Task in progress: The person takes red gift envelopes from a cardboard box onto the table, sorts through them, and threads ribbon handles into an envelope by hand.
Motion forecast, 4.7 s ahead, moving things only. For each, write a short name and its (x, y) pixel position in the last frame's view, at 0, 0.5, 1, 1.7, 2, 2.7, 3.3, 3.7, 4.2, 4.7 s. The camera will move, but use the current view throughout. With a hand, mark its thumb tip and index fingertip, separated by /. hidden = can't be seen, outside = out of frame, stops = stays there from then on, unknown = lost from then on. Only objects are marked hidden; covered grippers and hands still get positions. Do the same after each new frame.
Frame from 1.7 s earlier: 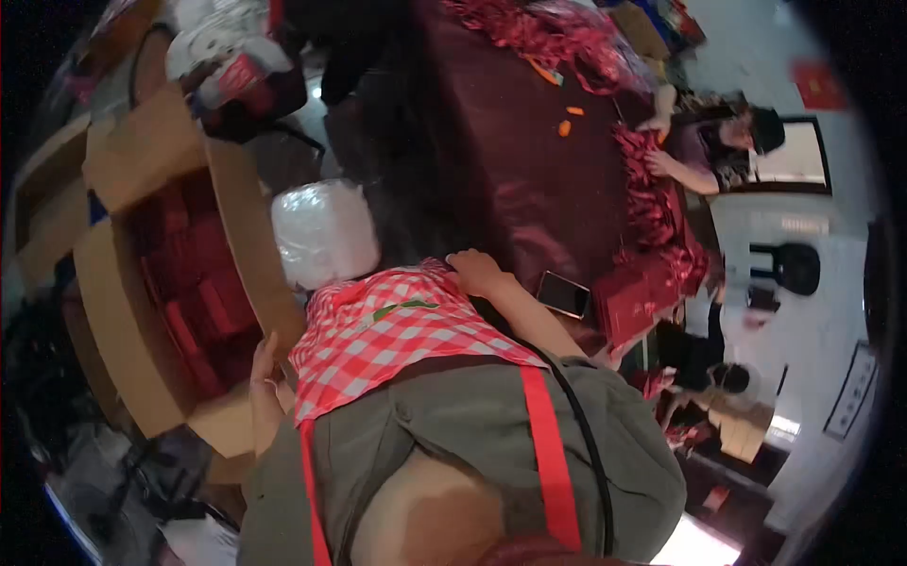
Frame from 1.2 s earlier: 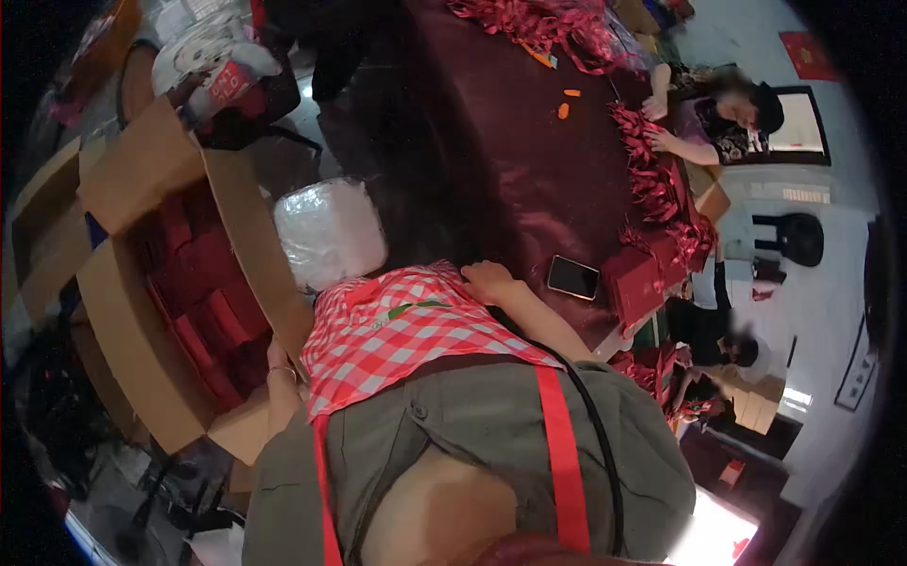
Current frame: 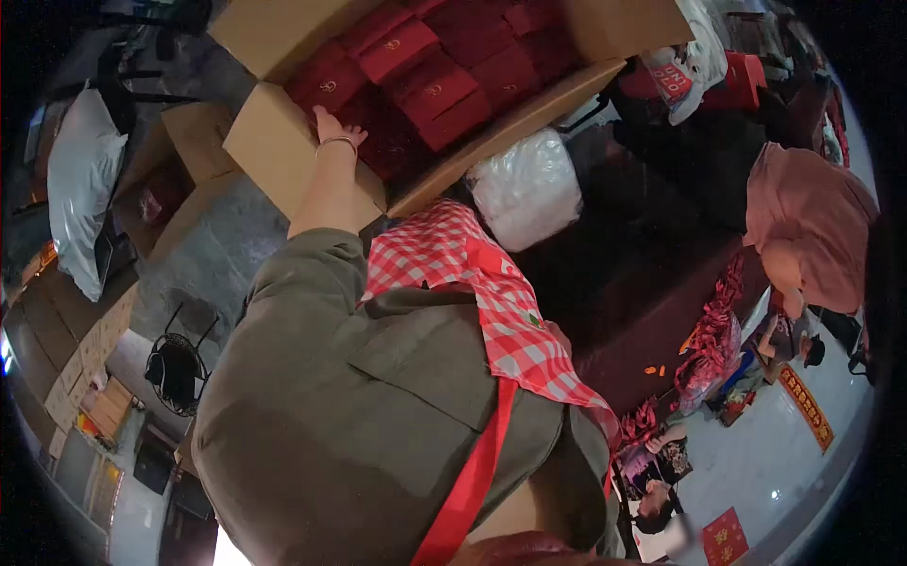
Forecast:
stack of red gift envelopes: (394, 51) (395, 51) (397, 47) (404, 42) (388, 45) (399, 57) (391, 59) (386, 54) (412, 76) (508, 239)
left hand: (320, 101)/(334, 119) (356, 49)/(363, 82) (373, 47)/(368, 82) (419, 48)/(396, 12) (378, 22)/(372, 8) (398, 62)/(398, 19) (381, 42)/(367, 13) (371, 25)/(365, 13) (398, 88)/(403, 60) (519, 222)/(543, 208)
right hand: (533, 333)/(541, 325) (533, 340)/(541, 333) (523, 343)/(531, 335) (520, 339)/(525, 333) (513, 342)/(519, 336) (506, 350)/(516, 344) (507, 348)/(514, 343) (507, 349)/(515, 343) (550, 283)/(589, 245) (531, 270)/(552, 233)

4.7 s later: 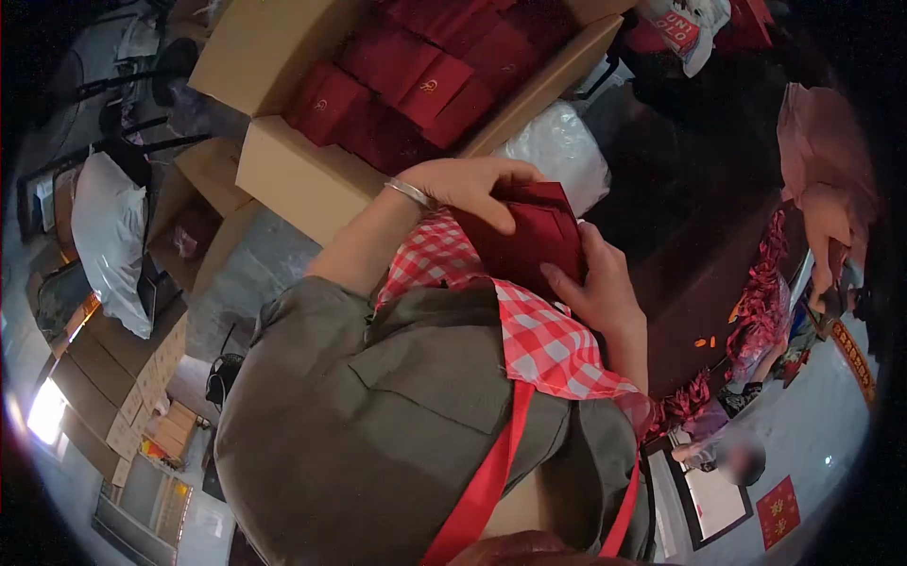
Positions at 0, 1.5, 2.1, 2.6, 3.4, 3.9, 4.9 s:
stack of red gift envelopes: (524, 238) (565, 255) (562, 251) (560, 252) (558, 251) stops
red gift envelope with gold logo: (434, 89) (426, 84) (419, 101) (452, 105) (394, 122) (386, 118) (348, 106)
left hand: (525, 225)/(552, 203) (419, 84)/(411, 54) (404, 111)/(409, 86) (419, 114)/(427, 101) (401, 101)/(402, 66) (382, 110)/(380, 94) (456, 128)/(431, 92)
right hand: (549, 270)/(568, 227) (575, 292)/(601, 268) (574, 289)/(599, 265) (571, 290)/(596, 264) (568, 289)/(592, 266) (567, 284)/(594, 256) (569, 284)/(596, 256)

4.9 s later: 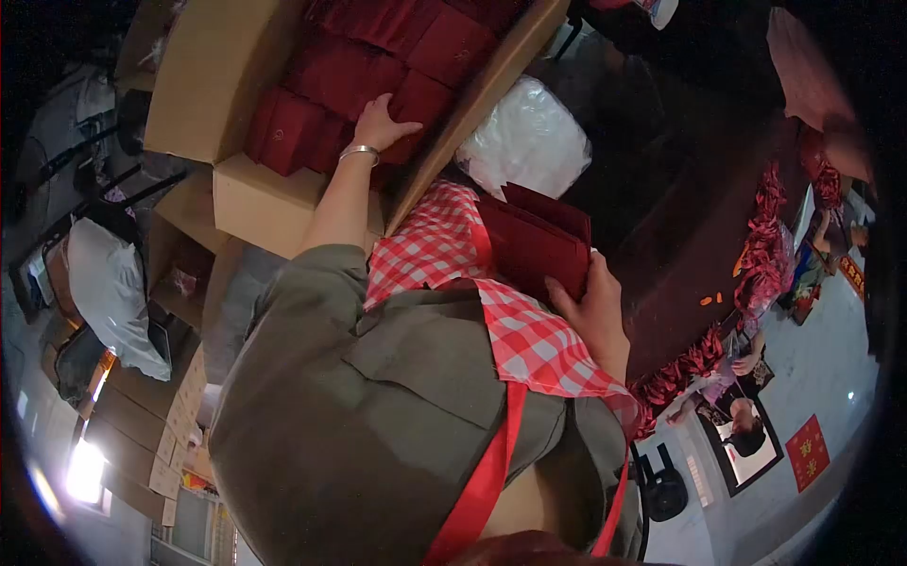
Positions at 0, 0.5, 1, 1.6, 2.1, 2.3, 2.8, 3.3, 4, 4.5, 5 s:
stack of red gift envelopes: (537, 242) (534, 236) (537, 241) (663, 291) (696, 426) (674, 436) (663, 401) (693, 386) (657, 399) (653, 396) (658, 388)
stack of red gift envelopes: (414, 116) (409, 106) (404, 104) (350, 129) (617, 212) (661, 275) (685, 345) (717, 294) (711, 346) (700, 344) (679, 315)
left hand: (419, 129)/(386, 95) (431, 134)/(402, 99) (421, 119)/(398, 95) (316, 140)/(300, 108) (577, 214)/(580, 191) (639, 266)/(641, 260) (693, 326)/(686, 332) (735, 283)/(727, 274) (714, 342)/(719, 332) (711, 326)/(706, 343) (691, 303)/(692, 317)
right hand: (553, 281)/(578, 249) (549, 279)/(575, 246) (551, 283)/(580, 249) (653, 316)/(671, 311) (683, 449)/(678, 436) (666, 457)/(665, 446) (655, 408)/(652, 407) (688, 393)/(681, 398) (652, 407)/(645, 410) (648, 405)/(641, 410) (652, 398)/(644, 401)

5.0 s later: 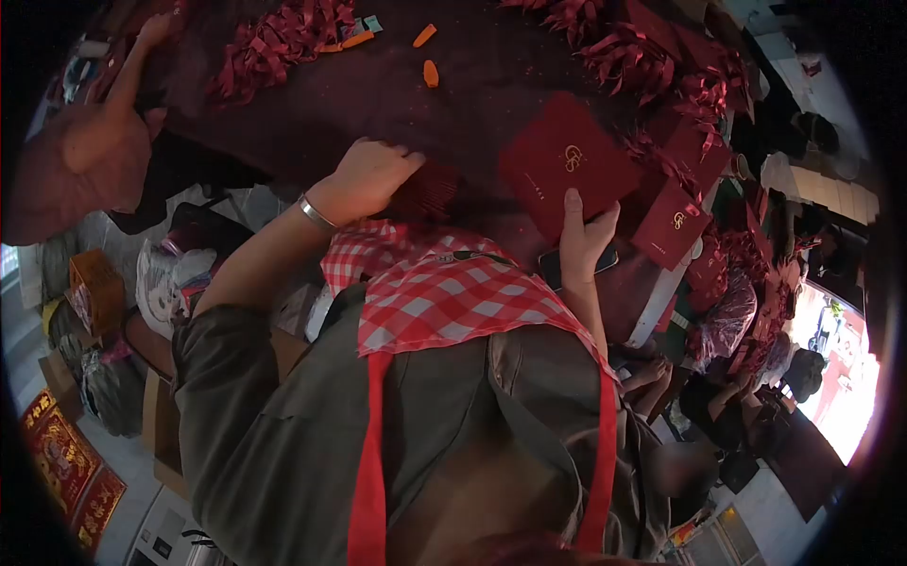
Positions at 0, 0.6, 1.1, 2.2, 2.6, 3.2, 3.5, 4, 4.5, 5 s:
stack of red gift envelopes: (568, 164) (557, 164) (537, 167) (545, 157) (533, 161) (508, 224) (519, 219) (511, 219) stops
stack of red gift envelopes: (418, 187) (402, 150) (401, 120) (504, 136) (511, 131) (504, 180) (511, 176) stops
thin bunch of red gift envelopes: hidden hidden hidden hidden hidden hidden (571, 194) (568, 198) (642, 213) (563, 106)
left hand: (392, 180)/(419, 152) (381, 182)/(375, 149) (396, 156)/(376, 134) (494, 196)/(482, 129) (496, 132)/(494, 114) (495, 177)/(500, 162) (494, 162)/(499, 165) (489, 145)/(497, 154) (488, 150)/(495, 152) (488, 149)/(478, 122)
right hand: (575, 189)/(596, 182) (570, 190)/(592, 178) (548, 178)/(572, 158) (556, 142)/(567, 144) (563, 140)/(553, 129) (548, 209)/(544, 199) (604, 177)/(589, 154) (592, 169)/(566, 150) (706, 189)/(675, 178) (625, 80)/(604, 99)

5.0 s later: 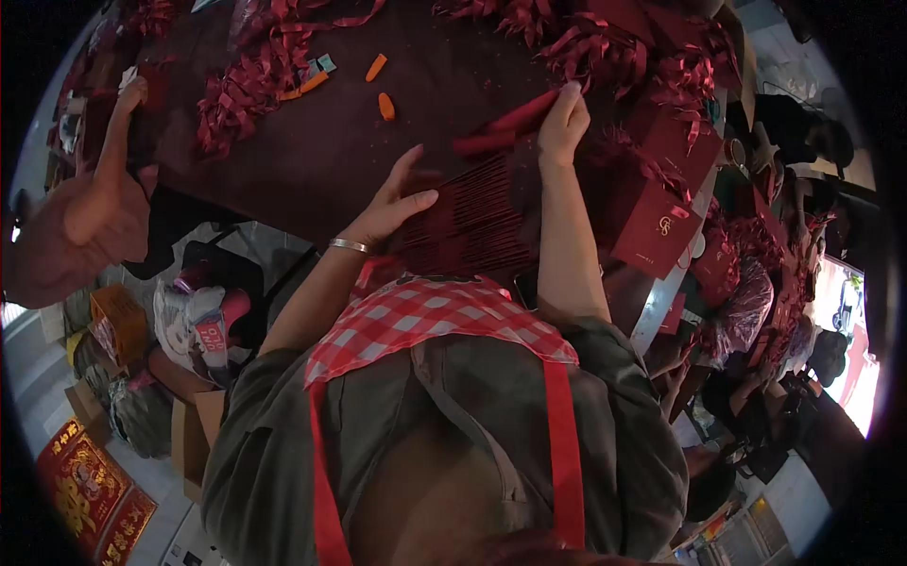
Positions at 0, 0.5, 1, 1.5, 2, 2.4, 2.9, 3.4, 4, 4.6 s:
stack of red gift envelopes: (468, 249) (467, 244) (462, 244) (458, 246) (450, 247) (447, 236) (458, 237) stops
stack of red gift envelopes: (465, 202) (460, 192) (456, 186) (444, 190) (434, 188) (431, 179) (440, 171) (436, 164) stops
thin bunch of red gift envelopes: (510, 125) (467, 155) (455, 138) hidden hidden hidden hidden hidden hidden hidden
left hand: (432, 187)/(429, 155) (417, 173)/(439, 171) (378, 161)/(426, 163) (390, 155)/(431, 164) (389, 153)/(421, 159) (401, 158)/(426, 156) (414, 159)/(433, 153) (405, 145)/(420, 132) (406, 152)/(415, 144) (424, 191)/(420, 153)
right hand: (575, 82)/(557, 107) (538, 140)/(507, 133) (531, 151)/(501, 138) (443, 249)/(452, 145) (441, 243)/(448, 160) (427, 265)/(440, 187) (434, 267)/(450, 191) stops

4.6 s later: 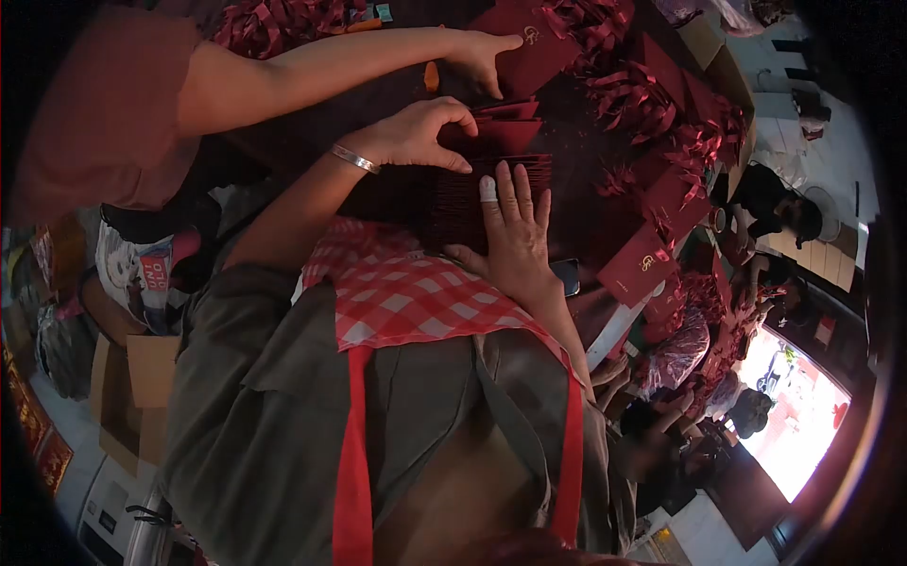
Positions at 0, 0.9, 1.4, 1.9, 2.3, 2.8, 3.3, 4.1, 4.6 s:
left hand: (467, 172)/(468, 134) (464, 152)/(468, 136) (464, 148)/(469, 136) (462, 147)/(470, 148) (460, 173)/(474, 157) (458, 175)/(474, 155) (450, 146)/(460, 151) (454, 185)/(464, 161) (451, 157)/(460, 160)

